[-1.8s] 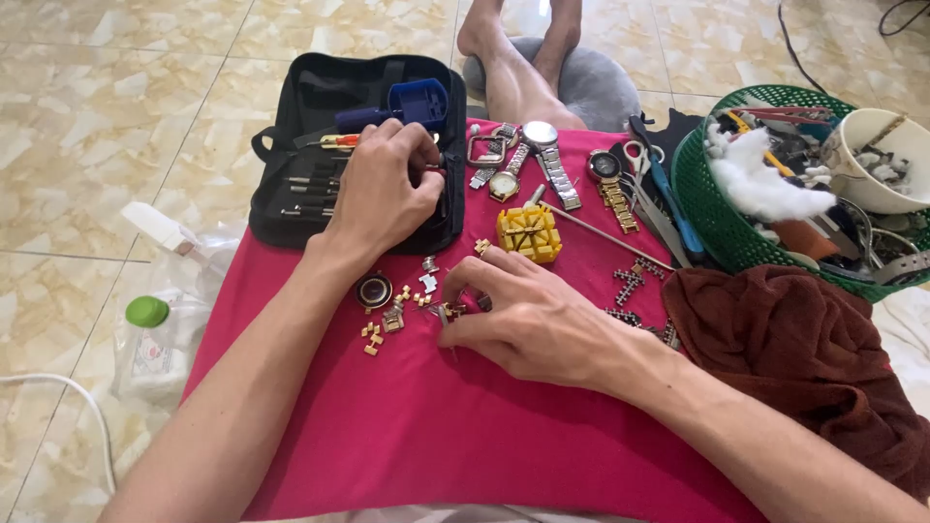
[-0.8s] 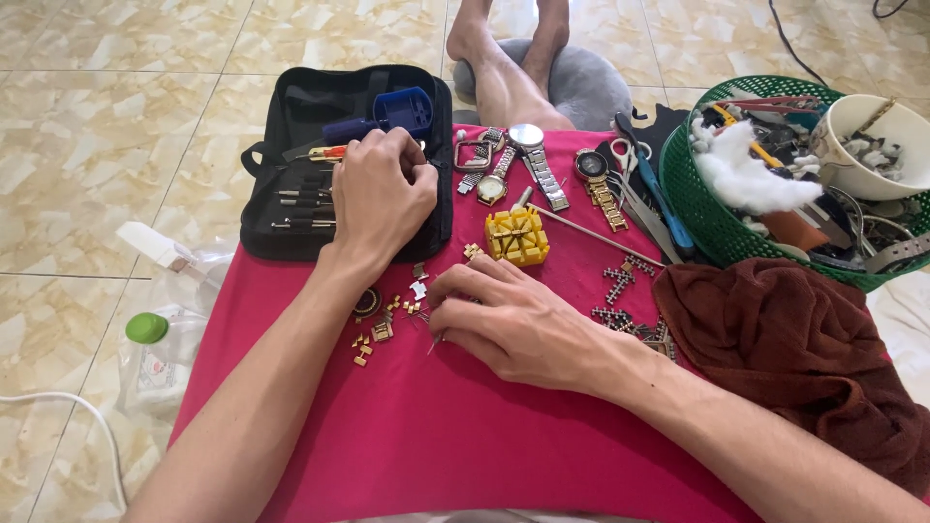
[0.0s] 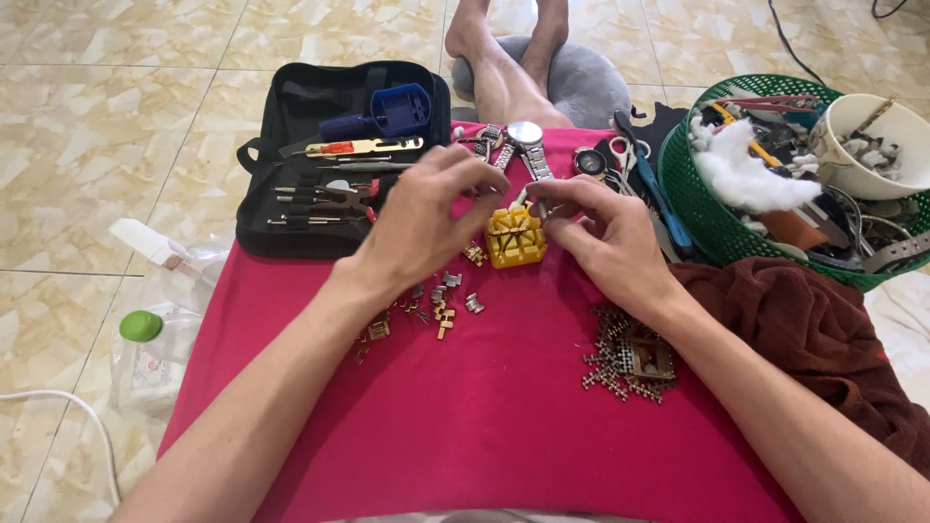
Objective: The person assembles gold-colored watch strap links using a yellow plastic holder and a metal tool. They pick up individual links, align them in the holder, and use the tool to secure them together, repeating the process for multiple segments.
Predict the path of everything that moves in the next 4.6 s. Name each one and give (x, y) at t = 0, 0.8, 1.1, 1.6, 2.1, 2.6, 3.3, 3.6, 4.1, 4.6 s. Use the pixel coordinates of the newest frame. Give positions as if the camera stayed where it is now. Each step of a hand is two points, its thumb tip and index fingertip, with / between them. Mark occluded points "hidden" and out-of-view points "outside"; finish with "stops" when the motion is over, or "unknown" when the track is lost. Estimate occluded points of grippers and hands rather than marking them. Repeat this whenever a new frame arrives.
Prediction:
small watchmaker's hammer: (581, 228) (581, 228) (581, 228) (581, 228) (581, 228) (581, 228) (581, 228) (581, 228) (578, 225) (598, 205)
metal pin punch: (490, 186) (499, 192) (506, 197) (517, 201) (515, 197) (515, 199) (515, 200) (517, 200) (524, 205) (527, 209)
gold watch strap link segment: (535, 209) (508, 223) (509, 225) hidden hidden hidden hidden hidden hidden hidden
left hand: (500, 197)/(506, 188) (514, 194)/(517, 181) (510, 197)/(514, 185) (515, 207)/(522, 189) (519, 203)/(522, 189) (518, 208)/(518, 197) (519, 206)/(524, 196) (519, 208)/(524, 196) (525, 212)/(534, 196) (522, 215)/(532, 197)
right hand: (548, 220)/(526, 192) (562, 217)/(554, 196) (550, 221)/(553, 209) (549, 222)/(554, 210) (548, 221)/(553, 209) (546, 223)/(552, 210) (546, 223)/(552, 208) (546, 223)/(552, 210) (557, 211)/(563, 207) (596, 211)/(581, 195)

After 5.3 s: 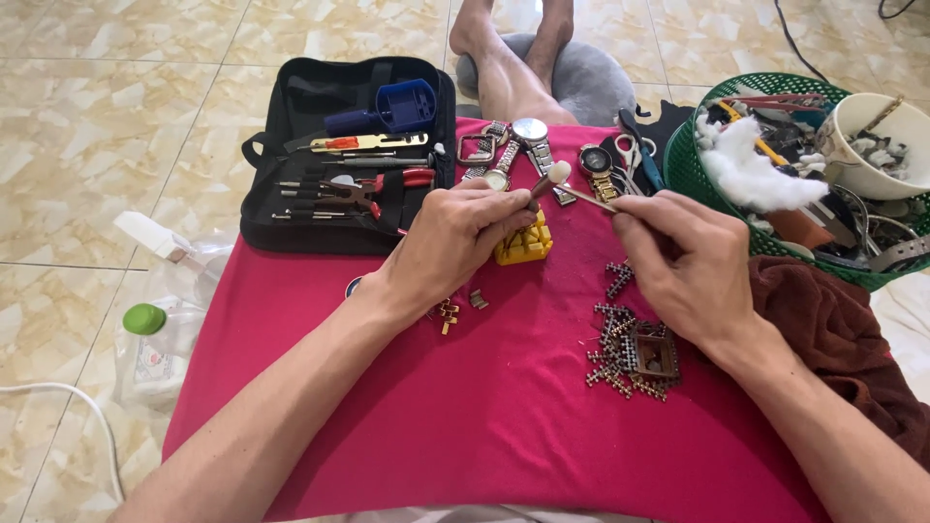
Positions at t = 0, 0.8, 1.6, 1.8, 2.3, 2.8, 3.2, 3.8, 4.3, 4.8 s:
small watchmaker's hammer: (607, 208) (630, 190) (635, 189) (629, 192) (629, 185) (607, 203) (605, 199) (657, 167) (620, 194) (624, 181)
left hand: (522, 218)/(536, 192) (528, 218)/(531, 204) stops
right hand: (621, 211)/(608, 209) (639, 196)/(626, 195) (650, 195)/(641, 185) (645, 205)/(627, 197) (641, 191)/(632, 184) (623, 212)/(612, 200) (626, 207)/(610, 198) (679, 175)/(672, 167) (639, 203)/(622, 208) (639, 198)/(623, 199)

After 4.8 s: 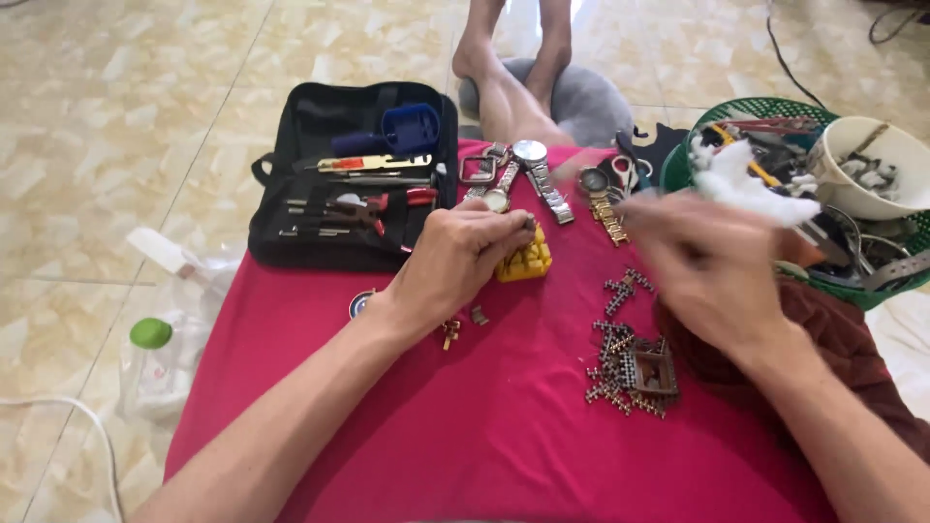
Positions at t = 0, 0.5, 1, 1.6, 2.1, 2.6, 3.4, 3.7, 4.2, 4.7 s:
small watchmaker's hammer: (619, 202) (644, 196) (624, 201) (605, 236) (627, 231) (610, 236) (632, 226) (624, 231) (600, 239) (634, 221)
right hand: (634, 218)/(619, 219) (660, 204)/(650, 198) (637, 211)/(627, 203) (631, 257)/(629, 256) (657, 253)/(645, 245) (641, 258)/(630, 252) (665, 253)/(652, 245) (653, 258)/(635, 255) (629, 264)/(621, 247) (665, 254)/(644, 245)

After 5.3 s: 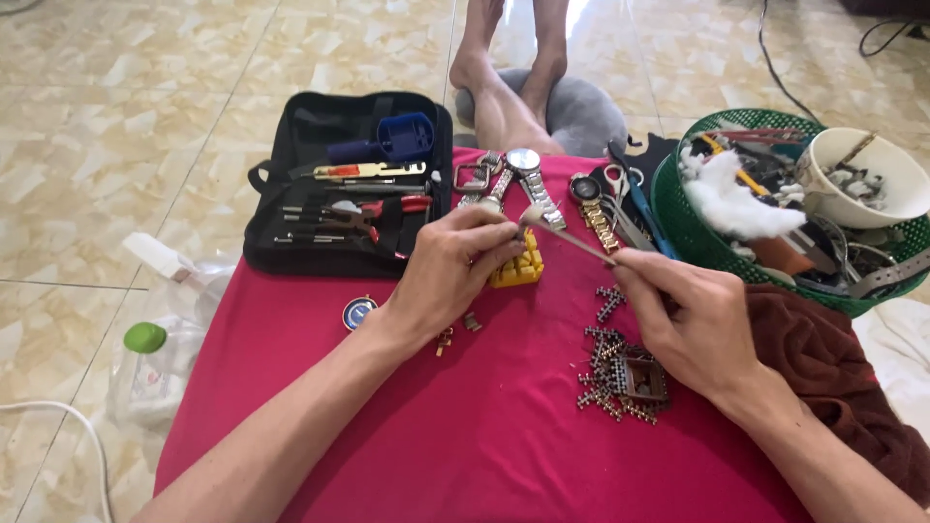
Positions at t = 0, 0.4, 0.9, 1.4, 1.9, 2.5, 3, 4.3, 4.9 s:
small watchmaker's hammer: (590, 250) (585, 236) (567, 254) stops
metal pin punch: (519, 234) (519, 230) (513, 219) (487, 197) (482, 203) (476, 199) (480, 203) (474, 188) (457, 242)
gold watch strap link segment: hidden hidden (515, 238) (503, 229) (510, 241) (499, 219) (496, 231) (489, 235) (497, 227)
thin metal link pin: hidden hidden hidden hidden hidden (511, 310) (503, 335) stops
left hand: (520, 248)/(521, 234) (515, 241)/(522, 220) (513, 232)/(518, 212) (502, 211)/(506, 194) (510, 223)/(508, 201) (503, 218)/(502, 196) (500, 210)/(505, 202) (489, 198)/(488, 206) (453, 244)/(475, 229)
right hand: (620, 272)/(614, 262) (612, 250)/(591, 241) (548, 288)/(522, 229) (515, 254)/(509, 236) (518, 248)/(519, 243) (512, 315)/(505, 310) (511, 234)/(504, 217) (500, 236)/(497, 226) (507, 226)/(502, 213)

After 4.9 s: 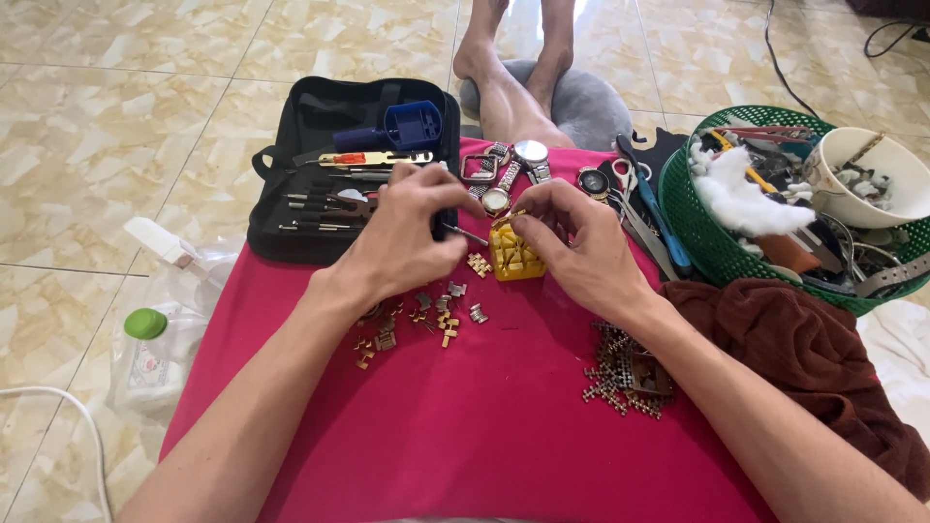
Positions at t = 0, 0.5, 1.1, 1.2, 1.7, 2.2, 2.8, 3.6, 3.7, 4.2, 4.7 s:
gold watch strap link segment: (506, 219) (505, 218) (508, 215) (507, 217) (506, 215) (502, 215) (486, 200) (486, 200) (486, 200) (505, 211) (506, 214)
thin metal link pin: hidden hidden hidden hidden hidden hidden hidden hidden (435, 324) (516, 206) (513, 208)
left hand: (461, 235)/(483, 221) (509, 215)/(511, 203) (505, 224)/(503, 205) (504, 225)/(502, 204) (504, 226)/(502, 201) (501, 223)/(501, 198) (486, 205)/(483, 184) (488, 207)/(485, 187) (488, 208)/(485, 187) (509, 221)/(505, 188) (508, 222)/(503, 193)
right hand: (516, 218)/(511, 205) (508, 222)/(506, 207) (510, 231)/(506, 198) (510, 231)/(511, 209) (515, 223)/(514, 201) (512, 224)/(508, 207) (424, 333)/(432, 322) (433, 337)/(433, 327) (435, 334)/(434, 324) (523, 200)/(518, 192) (523, 203)/(518, 201)

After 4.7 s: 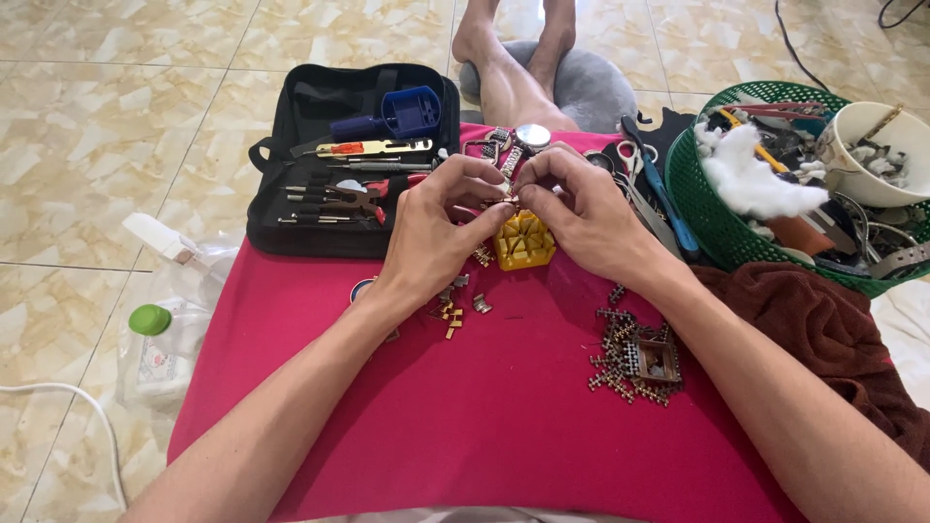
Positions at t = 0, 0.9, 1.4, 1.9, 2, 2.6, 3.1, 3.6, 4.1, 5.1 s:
small watchmaker's hammer: hidden hidden hidden hidden hidden (573, 212) (574, 200) (571, 199) (577, 188) (571, 204)
right hand: (524, 189)/(520, 187) (528, 203)/(517, 181) (524, 202)/(517, 190) (531, 195)/(513, 188) (535, 196)/(513, 190) (568, 212)/(565, 205) (575, 199)/(563, 190) (571, 193)/(562, 191) (577, 185)/(568, 183) (570, 201)/(562, 199)

